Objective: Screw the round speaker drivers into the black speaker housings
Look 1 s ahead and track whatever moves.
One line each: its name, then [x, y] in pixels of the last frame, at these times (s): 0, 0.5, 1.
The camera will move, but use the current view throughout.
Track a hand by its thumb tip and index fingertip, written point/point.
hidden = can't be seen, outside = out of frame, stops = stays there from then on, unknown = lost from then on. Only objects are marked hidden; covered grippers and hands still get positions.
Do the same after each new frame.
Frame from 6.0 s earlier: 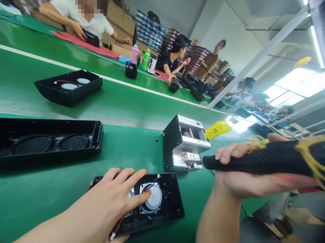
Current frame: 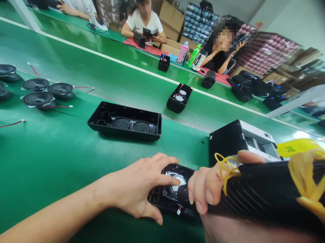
black electric screwdriver with yellow bands: [264, 192] [235, 190] [232, 202]

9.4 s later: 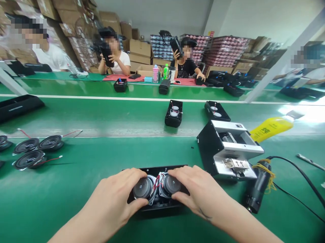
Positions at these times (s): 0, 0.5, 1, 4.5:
black speaker housing: [157, 191] [157, 188] [157, 186] [164, 186]
left hand: [140, 198]/[145, 183] [141, 198]/[145, 183] [135, 195]/[148, 185] [168, 189]/[173, 176]

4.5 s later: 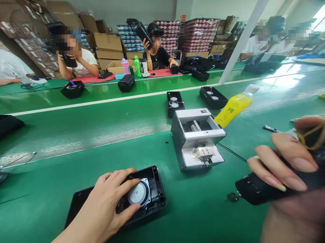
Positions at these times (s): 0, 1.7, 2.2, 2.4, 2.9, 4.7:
black electric screwdriver with yellow bands: hidden [302, 121] [272, 138] [264, 141] [257, 140] [174, 153]
black speaker housing: [119, 202] [137, 206] [137, 211] [137, 211] [142, 206] [140, 209]
round speaker driver: [138, 193] [159, 200] [158, 200] [159, 197] [160, 203] [157, 201]
left hand: [136, 198]/[140, 182] [143, 224]/[160, 196] [162, 201]/[168, 196] [162, 198]/[169, 204] [161, 216]/[162, 188] [156, 206]/[163, 190]

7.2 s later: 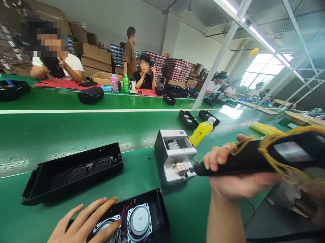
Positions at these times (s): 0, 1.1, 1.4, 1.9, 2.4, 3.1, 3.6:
black electric screwdriver with yellow bands: [259, 157] [225, 150] [214, 164] [153, 163] [140, 164] [133, 175] [133, 179]
black speaker housing: hidden [129, 227] [127, 231] [130, 233] [129, 232] [126, 232] [125, 234]
right hand: [299, 177]/[237, 141] [248, 163]/[205, 138] [259, 164]/[209, 140] [167, 176]/[138, 157] [152, 174]/[128, 159] [137, 190]/[120, 179] [136, 194]/[118, 181]

